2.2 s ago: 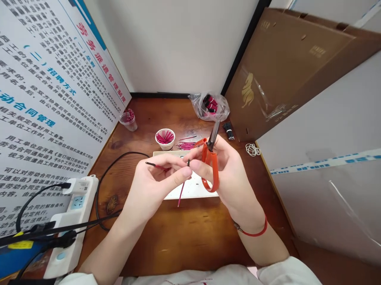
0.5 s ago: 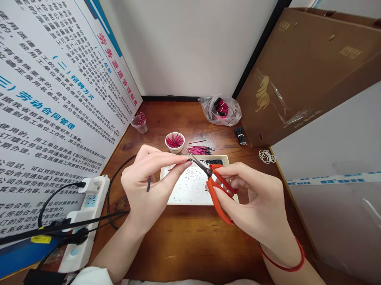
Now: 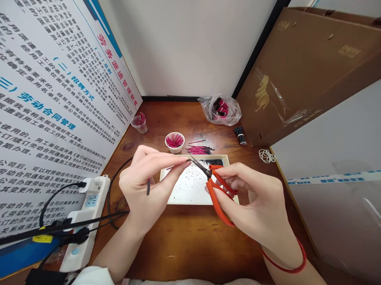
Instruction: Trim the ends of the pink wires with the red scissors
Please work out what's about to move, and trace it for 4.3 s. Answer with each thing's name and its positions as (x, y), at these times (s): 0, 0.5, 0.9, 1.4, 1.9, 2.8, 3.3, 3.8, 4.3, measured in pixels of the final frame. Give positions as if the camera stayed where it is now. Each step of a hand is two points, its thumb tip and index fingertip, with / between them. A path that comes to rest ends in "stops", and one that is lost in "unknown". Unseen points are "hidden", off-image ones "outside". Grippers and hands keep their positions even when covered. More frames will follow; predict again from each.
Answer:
red-handled scissors: (214, 180) (214, 178) (217, 175) (210, 172) (225, 164) (227, 158) (232, 166) (217, 179) (217, 181)
pink wire with black tip: (176, 165) (178, 165) (181, 177) (169, 163) (189, 187) (201, 202) (185, 166) stops
pink wire with black tip: (148, 184) (148, 186) (160, 160) (158, 165) (169, 172) (175, 174) (149, 176) (148, 191) (147, 195)
left hand: (185, 161)/(189, 159) (184, 161)/(189, 161) (190, 156)/(188, 153) (189, 161)/(181, 165) (204, 168)/(194, 180) (218, 180)/(204, 183) (191, 163)/(193, 160) (185, 164)/(195, 156) (185, 162)/(194, 160)
right hand: (215, 184)/(215, 183) (218, 182)/(216, 184) (218, 177)/(218, 177) (214, 170)/(211, 174) (201, 166)/(220, 161) (197, 165)/(211, 161) (215, 168)/(221, 163) (218, 184)/(216, 181) (221, 186)/(218, 184)

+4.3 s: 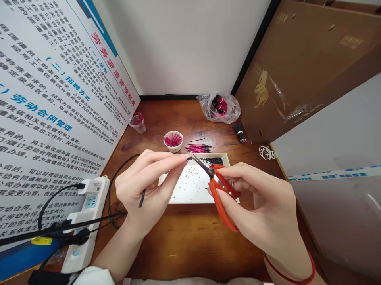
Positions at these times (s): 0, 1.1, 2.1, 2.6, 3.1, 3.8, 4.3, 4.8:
red-handled scissors: (215, 180) (219, 179) (219, 182) (222, 182) (220, 184) (220, 185) (226, 178) (214, 173)
pink wire with black tip: (181, 162) (183, 163) (183, 164) (184, 164) (184, 165) (184, 167) (185, 166) (194, 210)
pink wire with black tip: (143, 196) (143, 199) (143, 202) (144, 202) (143, 204) (143, 205) (143, 198) (173, 191)
left hand: (182, 161)/(190, 159) (181, 161)/(190, 160) (180, 163)/(193, 163) (180, 163)/(192, 163) (180, 163)/(191, 164) (179, 164)/(192, 165) (183, 166)/(189, 167) (204, 190)/(197, 199)
right hand: (219, 184)/(216, 182) (221, 184)/(221, 182) (223, 186)/(222, 186) (224, 185)/(225, 186) (221, 190)/(222, 188) (224, 188)/(224, 188) (219, 182)/(226, 179) (192, 184)/(205, 177)

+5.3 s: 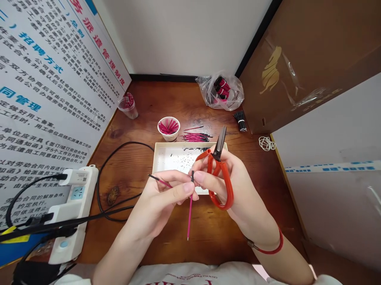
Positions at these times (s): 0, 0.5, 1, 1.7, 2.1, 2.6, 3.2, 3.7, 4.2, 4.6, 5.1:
red-handled scissors: (215, 162) (200, 173) (195, 174) (194, 175) (195, 176) (194, 175) (195, 176) (196, 176) (195, 176) (195, 176) (200, 173)
pink wire with black tip: (190, 207) (172, 162) (172, 164) (174, 163) (174, 162) (175, 162) (175, 162) (176, 162) (176, 163) (176, 163) (174, 165)
pink wire with black tip: (166, 183) (162, 173) (161, 175) stops
left hand: (205, 187)/(193, 197) (176, 161)/(181, 162) stops
right hand: (186, 175)/(205, 168) (198, 178)/(197, 172) (197, 178)/(192, 175) (197, 178)/(193, 176) (198, 178)/(194, 176) (196, 179)/(193, 176) (198, 177)/(194, 178) (197, 178)/(196, 178) (195, 178)/(196, 178) (198, 178)/(195, 179) (192, 176)/(199, 171)

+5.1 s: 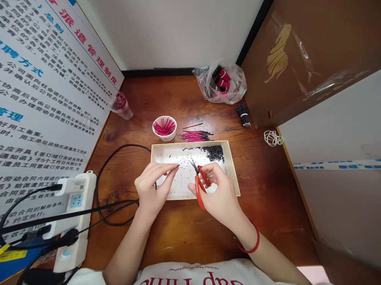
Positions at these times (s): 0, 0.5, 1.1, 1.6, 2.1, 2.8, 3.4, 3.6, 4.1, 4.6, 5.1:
red-handled scissors: (199, 177) (211, 164) (201, 159) (200, 161) (200, 163) (199, 168) (197, 174) stops
pink wire with black tip: (170, 170) (177, 179) (177, 202) (177, 202) (173, 202) (166, 165) (168, 166) stops
pink wire with black tip: (155, 184) (157, 191) (157, 180) (154, 181) (152, 183) (153, 176) (159, 175) stops
left hand: (175, 167)/(180, 168) (182, 176)/(184, 177) (185, 176)/(180, 189) (185, 183)/(180, 184) (186, 185)/(176, 183) (173, 162)/(176, 159) (175, 163)/(177, 163) stops
right hand: (191, 181)/(199, 175) (183, 163)/(209, 160) (173, 168)/(191, 162) (171, 175)/(192, 163) (171, 175)/(191, 165) (189, 173)/(197, 165) (196, 176)/(196, 173) (194, 178)/(194, 172) (194, 177)/(194, 175) (193, 178)/(192, 179) (194, 177)/(194, 179)

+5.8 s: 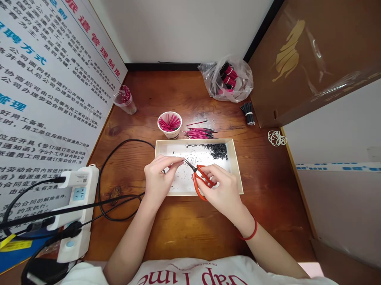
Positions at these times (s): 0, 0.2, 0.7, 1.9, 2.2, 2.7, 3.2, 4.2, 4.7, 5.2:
red-handled scissors: (198, 173) (198, 174) (198, 173) (199, 172) (199, 172) (198, 172) (198, 172) (203, 170) (209, 168) (223, 171)
pink wire with black tip: (175, 164) (175, 163) (175, 163) (176, 163) (176, 163) (175, 162) (175, 162) (185, 208) (184, 195) (197, 178)
pink wire with black tip: (164, 171) (164, 171) (165, 171) (165, 173) (166, 172) (166, 173) (166, 173) (161, 183) (163, 174) (179, 182)
left hand: (180, 161)/(185, 161) (180, 160)/(185, 161) (179, 160)/(186, 159) (179, 159)/(187, 160) (178, 159)/(186, 160) (178, 159)/(187, 159) (177, 159)/(187, 159) (200, 188)/(185, 187) (196, 179)/(182, 178) (205, 179)/(203, 181)
right hand: (198, 175)/(199, 177) (199, 174)/(198, 177) (199, 174)/(199, 176) (199, 174)/(199, 175) (201, 174)/(199, 176) (198, 174)/(198, 175) (201, 174)/(199, 176) (201, 172)/(203, 172) (199, 171)/(210, 168) (200, 174)/(222, 165)

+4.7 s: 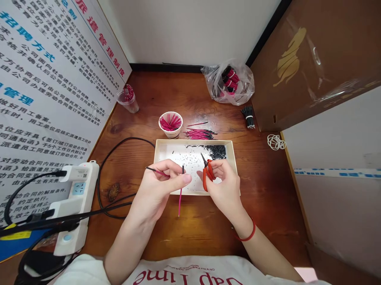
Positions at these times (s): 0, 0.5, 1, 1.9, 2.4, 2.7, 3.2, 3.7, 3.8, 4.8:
red-handled scissors: (207, 169) (220, 171) (220, 169) (223, 183) (208, 180) (226, 126) (220, 129) (201, 172) (201, 173) (199, 174)
pink wire with black tip: (181, 192) (195, 177) (189, 230) (172, 252) (189, 186) hidden hidden hidden hidden hidden
pink wire with black tip: (161, 172) (177, 180) (163, 202) (153, 207) (161, 189) (166, 162) (170, 157) (173, 160) stops
left hand: (193, 178)/(180, 176) (202, 178)/(201, 180) (210, 202)/(199, 213) (210, 219)/(182, 228) (193, 185)/(189, 197) (179, 159)/(178, 156) (174, 155)/(186, 153) (182, 160)/(183, 161) stops
right hand: (198, 171)/(208, 168) (198, 173)/(220, 166) (189, 190)/(204, 167) (187, 215)/(200, 181) (196, 185)/(211, 179) (210, 131)/(225, 125) (211, 133)/(222, 131) (199, 175)/(199, 173) (200, 174)/(198, 173) (199, 176)/(197, 176)

